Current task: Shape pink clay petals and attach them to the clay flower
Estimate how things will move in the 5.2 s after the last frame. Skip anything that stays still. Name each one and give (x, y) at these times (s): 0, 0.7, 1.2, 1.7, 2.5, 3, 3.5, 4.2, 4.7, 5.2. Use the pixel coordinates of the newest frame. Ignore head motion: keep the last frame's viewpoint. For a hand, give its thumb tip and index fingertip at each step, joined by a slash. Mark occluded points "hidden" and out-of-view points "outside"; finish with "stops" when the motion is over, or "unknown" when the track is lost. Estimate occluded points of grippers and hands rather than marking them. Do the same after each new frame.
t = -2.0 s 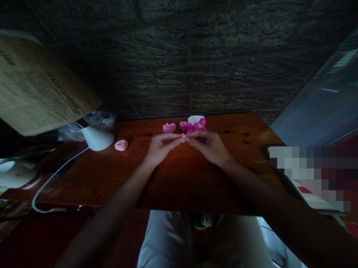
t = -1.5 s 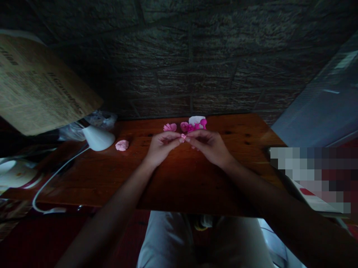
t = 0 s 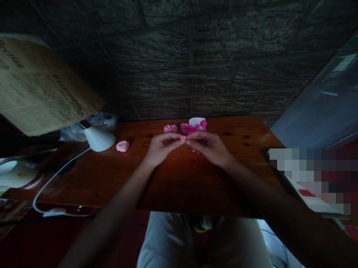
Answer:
pink clay petal: (183, 138) (185, 139) (185, 139) (182, 138) (184, 137) (185, 138) (186, 138) (158, 127) (166, 127) (179, 131)
left hand: (186, 143)/(184, 139) (185, 142)/(184, 138) (185, 142)/(185, 139) (183, 140)/(181, 138) (185, 143)/(182, 138) (184, 140)/(184, 138) (185, 141)/(184, 139) (161, 128)/(157, 126) (170, 129)/(166, 127) (179, 131)/(176, 126)
right hand: (186, 143)/(185, 142) (186, 140)/(185, 142) (186, 140)/(185, 140) (187, 137)/(185, 138) (185, 143)/(184, 140) (186, 138)/(184, 140) (185, 141)/(184, 143) (185, 145)/(183, 147) (185, 147)/(182, 151) (185, 143)/(183, 143)

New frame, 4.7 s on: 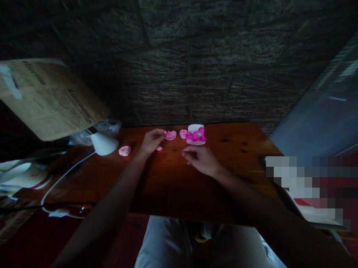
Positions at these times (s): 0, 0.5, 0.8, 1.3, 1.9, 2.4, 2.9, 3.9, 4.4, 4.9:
pink clay petal: (166, 133) (177, 137) (182, 141) stops
left hand: (170, 135)/(166, 133) (177, 138)/(175, 133) (182, 144)/(182, 137) (183, 144)/(181, 138) (184, 144)/(181, 140) stops
right hand: (183, 153)/(180, 156) (183, 149)/(181, 149) (182, 147)/(180, 146) (184, 146)/(180, 146) (184, 146)/(182, 145) (185, 145)/(182, 144) (185, 146)/(182, 146) (183, 144)/(180, 146) (183, 145)/(181, 148) (183, 146)/(182, 144)

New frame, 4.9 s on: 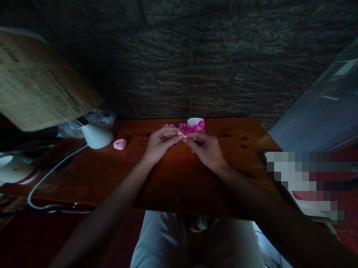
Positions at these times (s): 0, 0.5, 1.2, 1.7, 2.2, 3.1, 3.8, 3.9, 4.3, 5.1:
pink clay petal: (182, 135) (182, 135) (183, 134) (183, 134) (182, 134) (179, 132) (164, 128) stops
left hand: (183, 137)/(180, 134) (184, 137)/(180, 134) (184, 137)/(181, 134) (183, 135)/(181, 133) (183, 137)/(180, 134) (177, 134)/(174, 130) (166, 131)/(164, 130) (166, 130)/(165, 129) (165, 131)/(165, 129) (162, 132)/(161, 127)
right hand: (183, 140)/(181, 137) (185, 139)/(182, 137) (186, 139)/(183, 137) (186, 134)/(182, 137) (184, 135)/(182, 138) (184, 136)/(182, 136) (182, 141)/(181, 144) (181, 142)/(181, 144) stops

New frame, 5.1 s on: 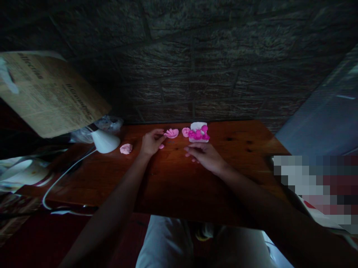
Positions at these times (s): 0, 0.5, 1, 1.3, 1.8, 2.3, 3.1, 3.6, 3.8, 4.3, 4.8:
pink clay petal: (167, 135) (168, 135) (167, 134) (167, 135) (167, 135) (167, 135) (180, 138) (188, 140) stops
small pink clay lump: (162, 147) (162, 147) (162, 147) (162, 147) (161, 146) (170, 151) stops
left hand: (166, 137)/(165, 132) (167, 135)/(167, 134) (167, 137)/(166, 133) (165, 137)/(164, 134) (165, 150)/(165, 147) (164, 135)/(163, 132) (178, 137)/(178, 134) (187, 144)/(187, 138) stops
right hand: (185, 149)/(184, 151) (184, 149)/(183, 152) (184, 149)/(183, 153) (184, 149)/(183, 153) (184, 150)/(183, 153) (183, 151)/(183, 154) (187, 144)/(186, 139) stops

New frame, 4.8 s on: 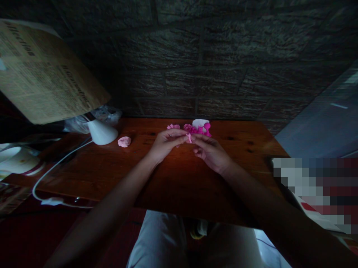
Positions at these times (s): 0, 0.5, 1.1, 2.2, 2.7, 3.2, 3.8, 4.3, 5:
pink clay petal: (190, 138) (188, 136) (188, 137) (169, 128) stops
left hand: (189, 139)/(188, 135) (191, 141)/(188, 134) (191, 141)/(189, 137) (171, 129)/(168, 127) (169, 128)/(168, 127) (169, 131)/(169, 129) stops
right hand: (190, 138)/(189, 137) (190, 139)/(188, 136) (189, 140)/(188, 135) (186, 142)/(186, 143) (186, 142)/(186, 143) stops

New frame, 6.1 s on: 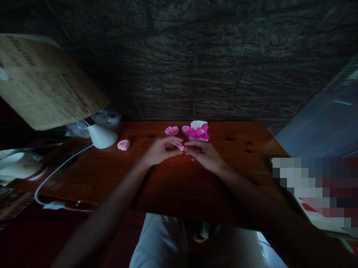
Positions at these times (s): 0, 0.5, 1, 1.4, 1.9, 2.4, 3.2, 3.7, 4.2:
small pink clay lump: (181, 147) (184, 144) (184, 148) (185, 151) (171, 141) (172, 140) hidden hidden (183, 147)
left hand: (182, 153)/(184, 143) (185, 149)/(187, 145) (187, 153)/(188, 151) (188, 152)/(188, 152) (174, 141)/(171, 141) (176, 143)/(177, 141) (179, 153)/(179, 146) (184, 151)/(184, 148) (185, 152)/(187, 146)

